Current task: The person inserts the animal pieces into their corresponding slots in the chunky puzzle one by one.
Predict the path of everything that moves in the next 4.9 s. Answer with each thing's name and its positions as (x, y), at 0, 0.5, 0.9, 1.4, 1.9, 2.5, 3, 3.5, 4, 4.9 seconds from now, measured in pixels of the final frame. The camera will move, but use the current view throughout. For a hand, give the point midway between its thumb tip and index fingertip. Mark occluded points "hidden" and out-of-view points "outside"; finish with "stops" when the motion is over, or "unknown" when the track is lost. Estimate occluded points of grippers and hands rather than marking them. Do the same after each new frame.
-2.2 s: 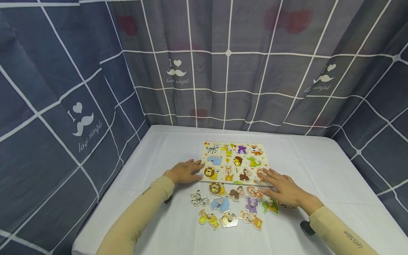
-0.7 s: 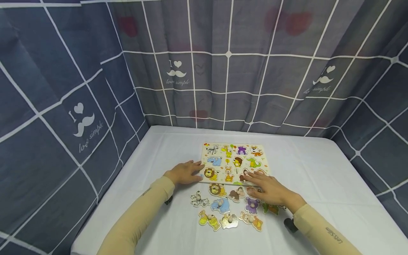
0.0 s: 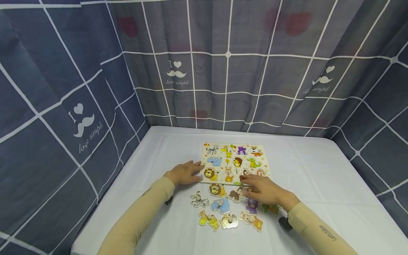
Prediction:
right hand: (241, 189) (238, 189) (236, 190) (234, 194) (235, 196) (234, 197) (236, 197) (236, 197) (238, 196) (237, 192)

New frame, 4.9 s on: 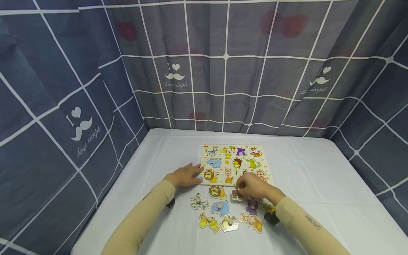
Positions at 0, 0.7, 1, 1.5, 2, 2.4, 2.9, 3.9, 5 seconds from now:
brown gorilla puzzle piece: (238, 194) (245, 191) (245, 189) (245, 187) (245, 186) (245, 185) (245, 183) (246, 182) (245, 180)
right hand: (237, 194) (244, 190) (244, 189) (244, 187) (245, 186) (245, 185) (245, 184) (245, 183) (245, 179)

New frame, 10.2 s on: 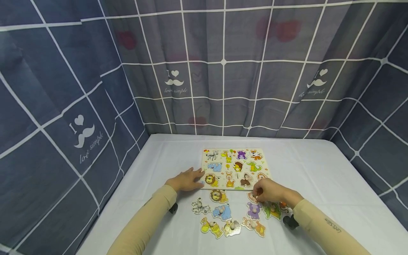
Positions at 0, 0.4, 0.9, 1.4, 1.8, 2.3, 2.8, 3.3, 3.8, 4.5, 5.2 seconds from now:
orange monkey puzzle piece: (257, 198) (257, 198) (257, 197) (257, 196) (257, 193) (259, 189) (261, 186) (262, 184) (264, 183) stops
right hand: (255, 202) (256, 202) (256, 201) (255, 200) (256, 197) (258, 193) (259, 190) (262, 188) (263, 186) (263, 184) (263, 182)

